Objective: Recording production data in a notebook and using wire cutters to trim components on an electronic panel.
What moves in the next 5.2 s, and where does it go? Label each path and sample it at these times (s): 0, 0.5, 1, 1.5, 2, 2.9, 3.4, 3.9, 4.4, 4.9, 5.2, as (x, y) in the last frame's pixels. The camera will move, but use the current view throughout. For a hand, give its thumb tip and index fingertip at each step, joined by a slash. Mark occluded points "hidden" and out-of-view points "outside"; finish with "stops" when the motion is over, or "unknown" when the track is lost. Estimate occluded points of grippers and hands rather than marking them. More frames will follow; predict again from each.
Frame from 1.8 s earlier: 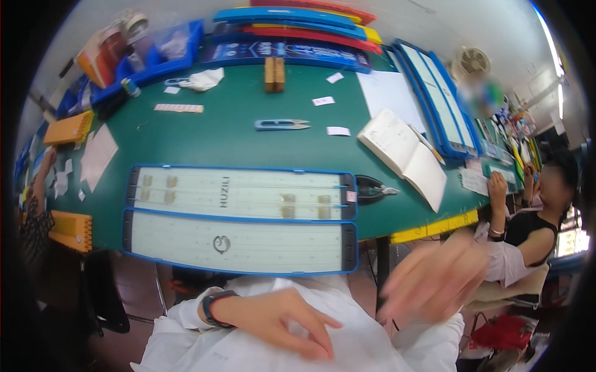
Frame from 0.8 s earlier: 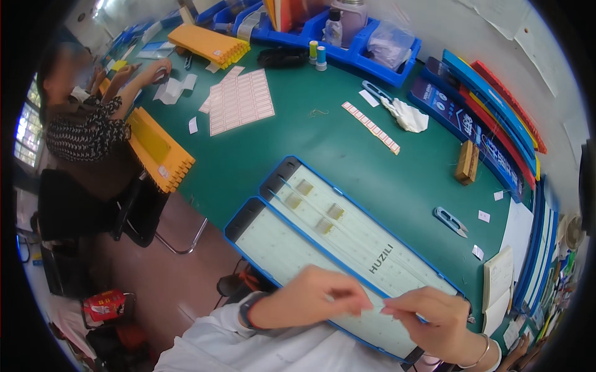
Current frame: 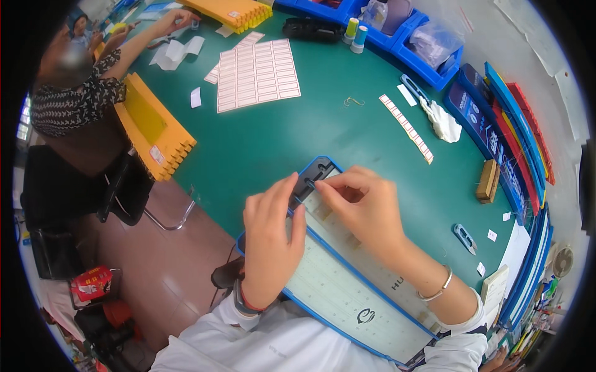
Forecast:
left hand: (299, 209)/(295, 179) (297, 211)/(294, 178) (301, 213)/(301, 181) (304, 220)/(313, 190) (308, 216)/(312, 187) (400, 329)/(420, 296) (394, 325)/(416, 298) (386, 325)/(408, 297) unknown
right hand: (324, 190)/(327, 187) (324, 192)/(325, 185) (327, 202)/(329, 198) (442, 257)/(446, 253) (446, 252)/(448, 236) (437, 307)/(445, 288) (441, 336)/(462, 313) (488, 325)/(491, 307) (485, 318)/(471, 320) stops

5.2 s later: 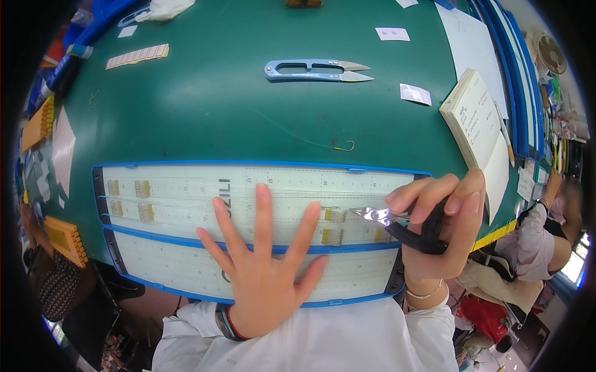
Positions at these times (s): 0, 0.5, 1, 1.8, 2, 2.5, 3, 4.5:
black-handled wire cutters: (406, 221) (401, 223) (401, 223) (403, 222) (402, 221) (397, 226) (439, 208) (445, 194)
right hand: (479, 195)/(450, 205) (470, 192)/(445, 205) (466, 193)/(444, 206) (468, 192)/(447, 203) (466, 192)/(447, 203) (459, 196)/(440, 209) (513, 206)/(487, 208) (481, 203)/(468, 196)

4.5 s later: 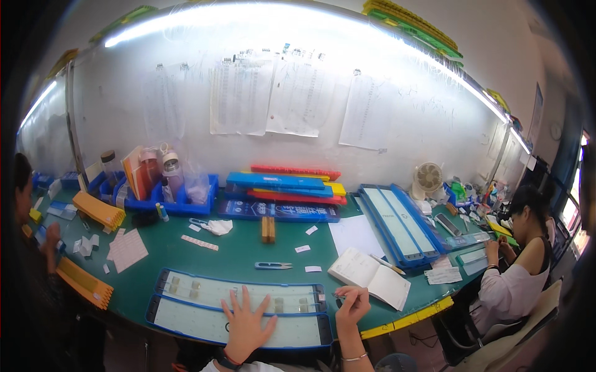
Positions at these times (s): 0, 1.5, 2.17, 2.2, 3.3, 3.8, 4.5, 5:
open blue hook case: (237, 311) (237, 311) (237, 311) (237, 311) (239, 316) (217, 303) stops
black-handled wire cutters: (341, 301) (339, 306) (338, 305) (337, 305) (342, 288) stops
open notebook: (371, 278) (371, 278) (371, 278) (371, 278) (371, 278) (371, 278) (364, 287) (356, 287)
white and yellow pen: (388, 265) (388, 265) (388, 265) (388, 265) (386, 262) (390, 269) (399, 269) (396, 287)
left hand: (275, 319)/(267, 299) (275, 319)/(265, 297) (275, 318)/(266, 296) (276, 318)/(266, 296) (260, 324)/(253, 301) (228, 305)/(223, 286) (316, 351)/(323, 326) (337, 342)/(341, 313)
right hand: (353, 290)/(347, 293) (356, 297)/(349, 302) (349, 292)/(343, 299) (348, 293)/(343, 299) (385, 267)/(388, 259) (392, 275)/(395, 271) (384, 288)/(400, 279) (378, 297)/(391, 296)

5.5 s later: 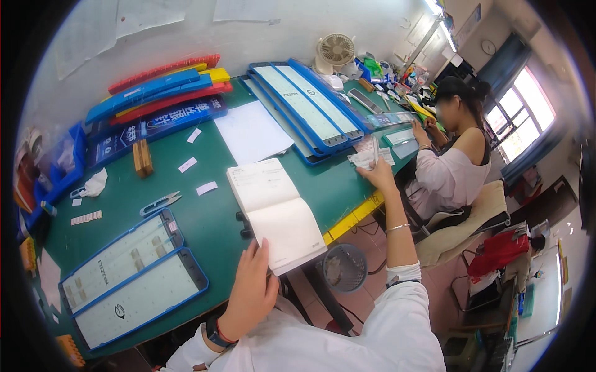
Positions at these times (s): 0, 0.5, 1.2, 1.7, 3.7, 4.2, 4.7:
open notebook: (276, 212) (272, 194) stops
white and yellow pen: (376, 156) (304, 211) (315, 190) (322, 206) (326, 209) stops
handwritten paper slip: (371, 159) (312, 206) (310, 233) (308, 237) (305, 242) stops
left hand: (273, 277)/(265, 242) (280, 264)/(265, 224) (296, 277)/(295, 246) (291, 268)/(295, 246) (296, 269)/(294, 246) stops
right hand: (359, 168)/(375, 161) (298, 218)/(313, 198) (307, 185)/(294, 196) (288, 207)/(299, 215) (297, 212)/(311, 218) stops

